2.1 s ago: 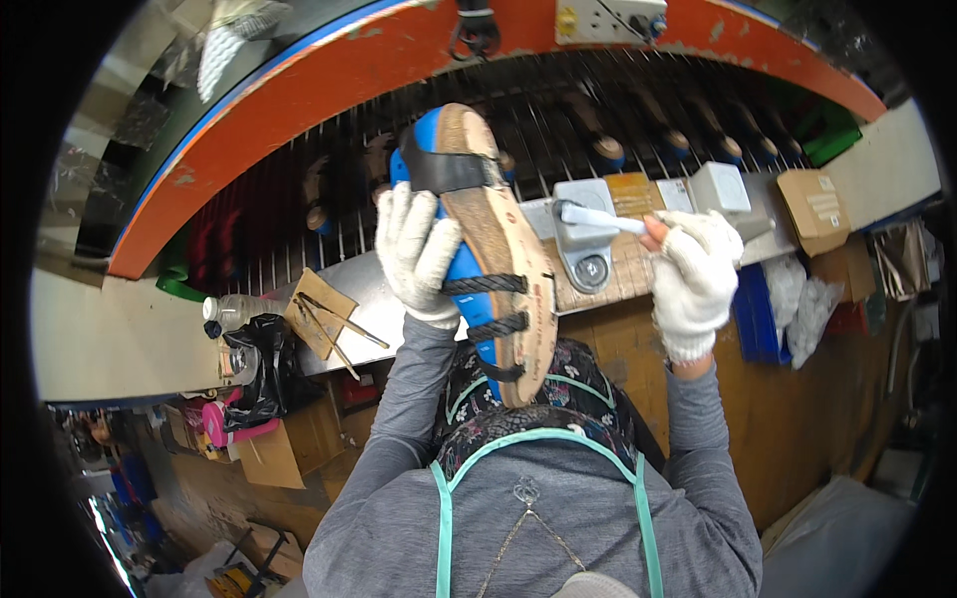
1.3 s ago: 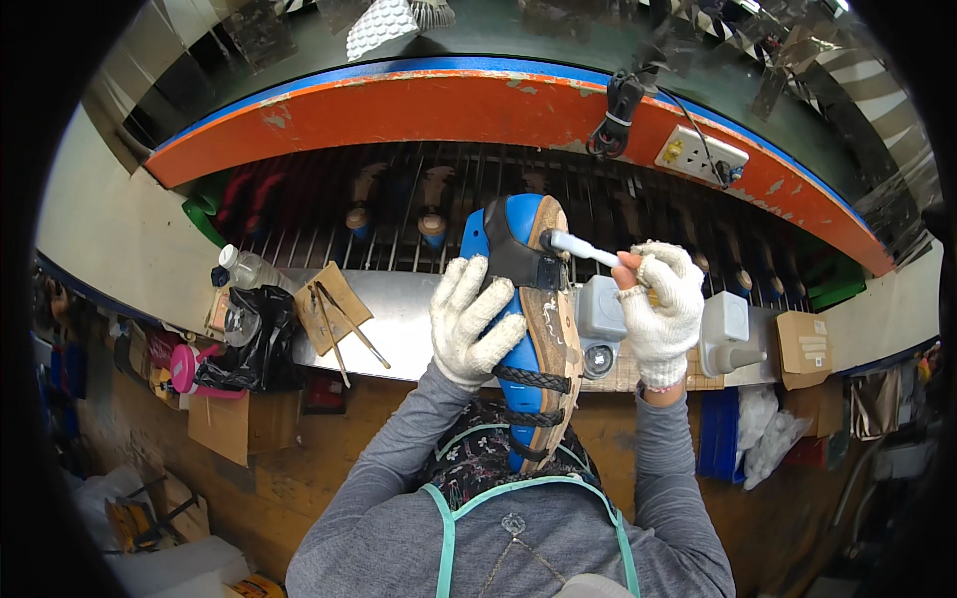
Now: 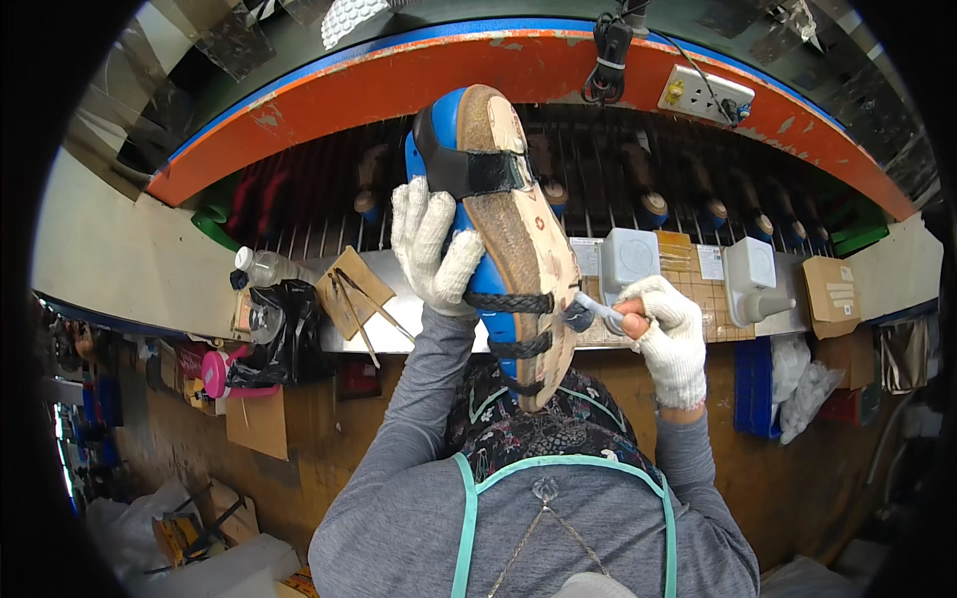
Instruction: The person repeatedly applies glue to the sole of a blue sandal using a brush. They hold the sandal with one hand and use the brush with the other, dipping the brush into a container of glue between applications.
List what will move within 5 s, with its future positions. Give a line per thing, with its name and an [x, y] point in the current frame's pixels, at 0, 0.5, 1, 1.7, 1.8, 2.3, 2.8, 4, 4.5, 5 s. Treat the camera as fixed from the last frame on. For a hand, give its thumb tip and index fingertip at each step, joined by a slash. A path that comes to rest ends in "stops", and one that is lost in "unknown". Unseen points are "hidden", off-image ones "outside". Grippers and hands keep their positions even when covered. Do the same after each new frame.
sandal on blue last: [501, 244] [520, 273] [502, 274] [503, 259] [503, 261] [503, 271] [494, 264] [515, 263] [539, 263] [571, 263]
white glue brush: [601, 311] [576, 261] [558, 257] [585, 258] [584, 285] [586, 305] [587, 326] [597, 307] [605, 288] [612, 243]
left hand: [494, 250]/[482, 235] [508, 281]/[517, 276] [490, 275]/[496, 272] [497, 255]/[487, 240] [501, 256]/[488, 238] [508, 269]/[503, 252] [493, 259]/[482, 230] [501, 259]/[498, 218] [525, 257]/[509, 217] [584, 335]/[572, 269]
right hand: [619, 317]/[615, 308] [609, 285]/[612, 273] [600, 269]/[603, 249] [603, 290]/[603, 283] [602, 315]/[599, 310] [609, 335]/[612, 325] [605, 342]/[602, 338] [619, 331]/[617, 326] [623, 307]/[623, 295] [631, 262]/[628, 245]

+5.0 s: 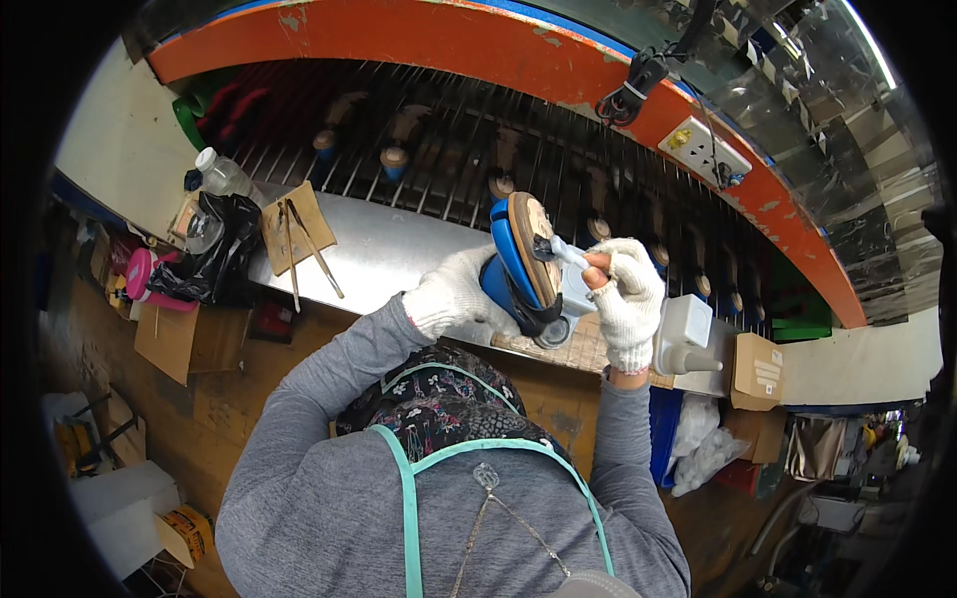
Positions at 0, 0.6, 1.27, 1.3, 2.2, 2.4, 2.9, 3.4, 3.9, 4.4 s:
sandal on blue last: [523, 262] [512, 295] [404, 284] [407, 286] [472, 287] [463, 282] [469, 262] [471, 269] [464, 257] [464, 242]
white glue brush: [571, 254] [572, 323] [558, 353] [558, 355] [519, 238] [510, 221] [522, 221] [515, 218] [510, 265] [513, 264]
left hand: [515, 335]/[521, 268] [506, 363]/[520, 309] [347, 240]/[434, 249] [348, 239]/[436, 249] [457, 276]/[473, 258] [444, 269]/[465, 253] [432, 212]/[476, 217] [446, 230]/[479, 227] [437, 218]/[468, 219] [441, 200]/[466, 200]
right hand: [584, 278]/[585, 261] [590, 333]/[591, 321] [567, 367]/[568, 368] [567, 368]/[566, 370] [542, 270]/[552, 261] [535, 250]/[544, 238] [543, 255]/[546, 249] [539, 249]/[549, 240] [539, 290]/[545, 280] [545, 287]/[552, 276]

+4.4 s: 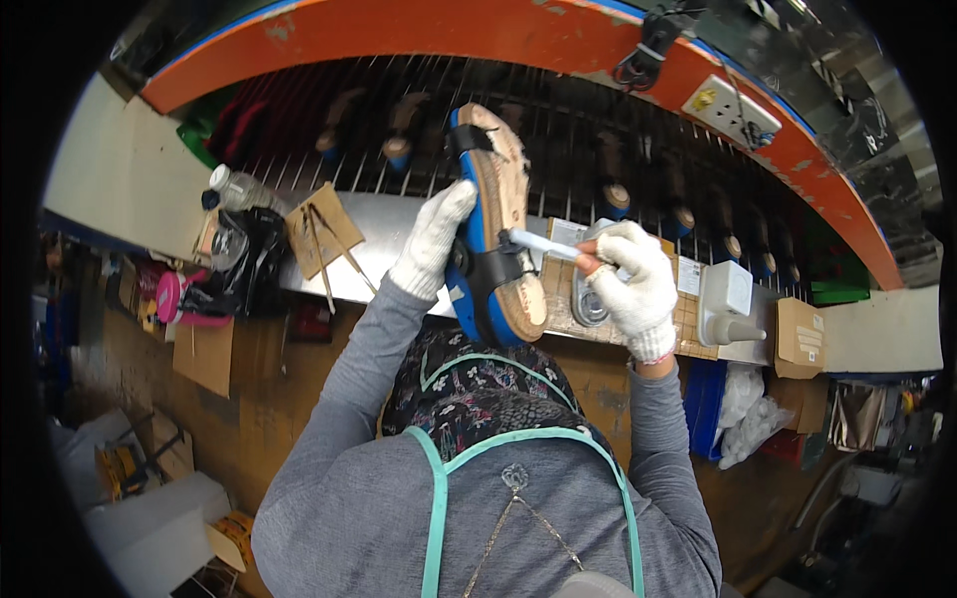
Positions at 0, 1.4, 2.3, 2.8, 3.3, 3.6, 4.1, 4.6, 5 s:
sandal on blue last: [493, 227] [469, 256] [481, 275] [493, 301] [520, 340] [515, 322] [492, 250] [395, 195] [334, 135]
white glue brush: [546, 245] [555, 315] [548, 308] [542, 280] [539, 291] [579, 266] [554, 174] [497, 176] [370, 122]
left hand: [463, 187]/[491, 184] [449, 220]/[461, 214] [460, 213]/[488, 218] [494, 243]/[550, 267] [515, 326]/[566, 312] [510, 286]/[575, 318] [443, 231]/[494, 229] [346, 195]/[372, 180] [336, 214]/[364, 208]
right hand: [581, 266]/[588, 254] [578, 328]/[579, 320] [571, 318]/[572, 304] [561, 285]/[563, 263] [563, 282]/[557, 262] [607, 269]/[607, 253] [585, 200]/[590, 194] [453, 220]/[469, 201] [385, 108]/[386, 116]

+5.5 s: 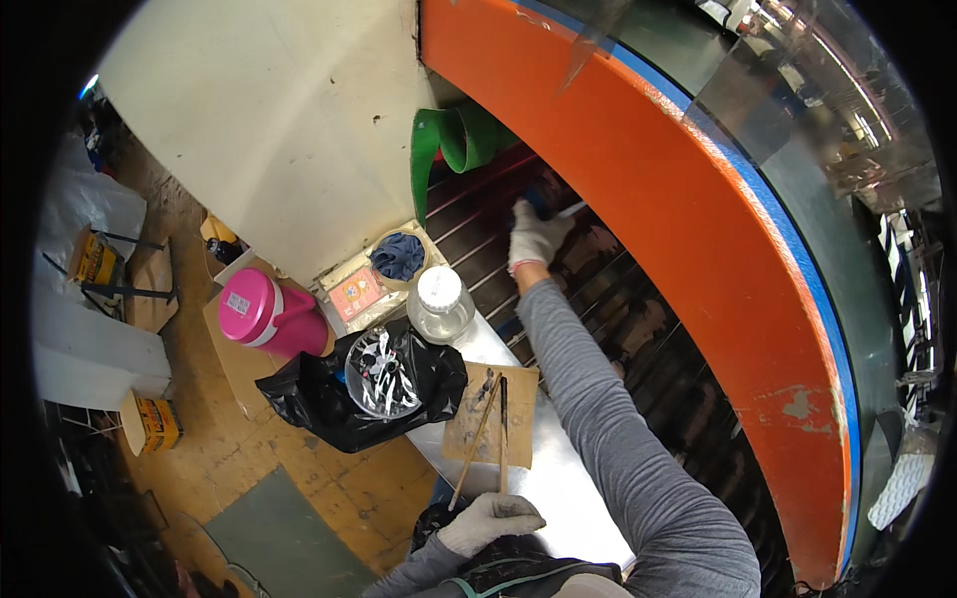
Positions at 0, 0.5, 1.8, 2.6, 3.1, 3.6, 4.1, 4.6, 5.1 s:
sandal on blue last: [541, 194] [501, 207] stops
white glue brush: [570, 211] [568, 246] outside outside outside outside outside outside outside
sandal on blue last: [589, 250] [576, 269] outside outside outside outside outside outside outside
left hand: [535, 523]/[542, 522] [538, 514]/[547, 518] outside/[602, 574] outside outside outside outside outside outside
right hand: [521, 195]/[559, 205] [540, 265]/[574, 268] outside outside outside outside outside outside outside

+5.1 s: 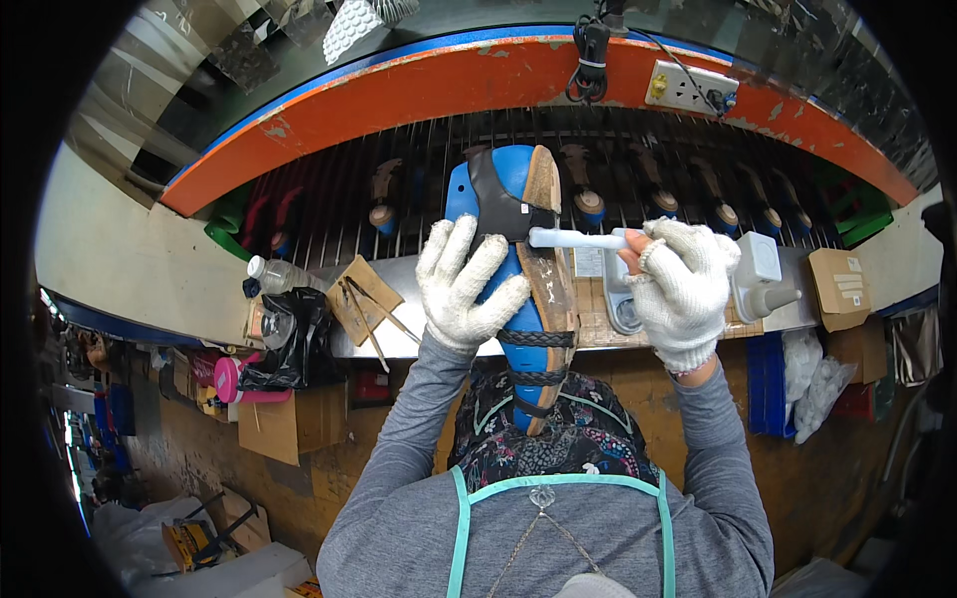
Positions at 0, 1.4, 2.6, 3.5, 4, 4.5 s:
white glue brush: [579, 239] [593, 302] [587, 271] [601, 236] [612, 253] [651, 325]
sandal on blue last: [523, 284] [510, 259] [508, 256] [570, 247] [581, 282] [529, 296]
left hand: [512, 288]/[524, 281] [519, 259]/[505, 238] [504, 247]/[491, 215] [579, 305]/[554, 244] [592, 361]/[603, 297] [537, 341]/[539, 295]
right hand: [623, 260]/[629, 239] [613, 331]/[615, 322] [609, 297]/[608, 288] [617, 257]/[617, 242] [627, 269]/[624, 252] [669, 337]/[674, 341]

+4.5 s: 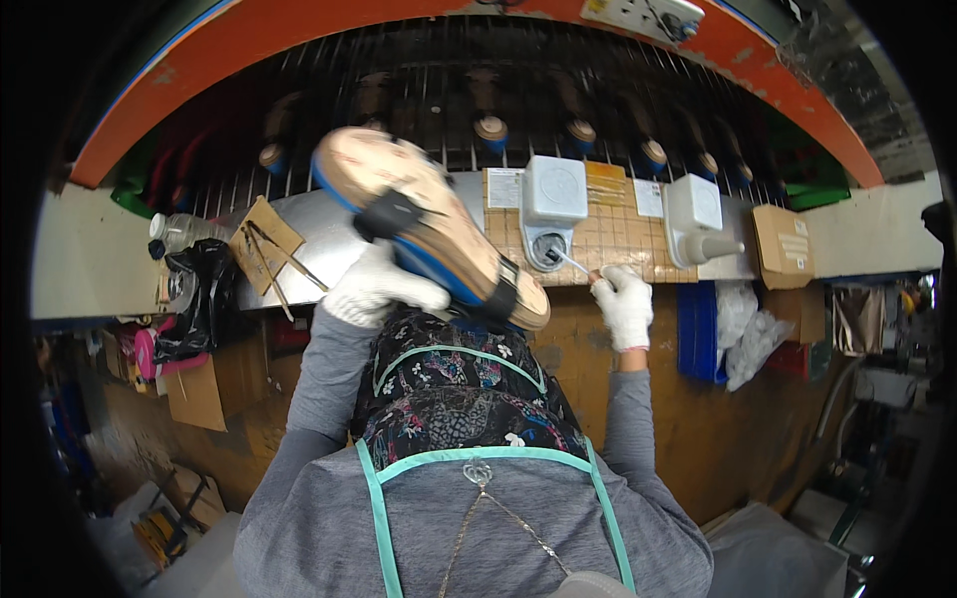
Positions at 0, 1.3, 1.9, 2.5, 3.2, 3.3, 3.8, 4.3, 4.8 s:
white glue brush: [573, 263] [476, 191] [426, 186] [419, 192] [435, 235] [440, 238] [474, 260] [478, 250] [428, 236]
sandal on blue last: [426, 232] [439, 241] [394, 240] [387, 241] [383, 236] [377, 226] [385, 212] [402, 227] [399, 272]
left hand: [434, 285]/[440, 230] [413, 240]/[424, 204] [345, 226]/[395, 202] [343, 224]/[380, 192] [341, 212]/[372, 186] [335, 200]/[366, 177] [340, 177]/[369, 162] [351, 164]/[392, 164] [401, 237]/[466, 227]
right hand: [593, 278]/[599, 283] [511, 221]/[514, 204] [465, 194]/[466, 176] [451, 210]/[456, 201] [473, 248]/[473, 235] [478, 255]/[477, 240] [509, 270]/[515, 255] [508, 253]/[505, 235] [446, 221]/[437, 199]

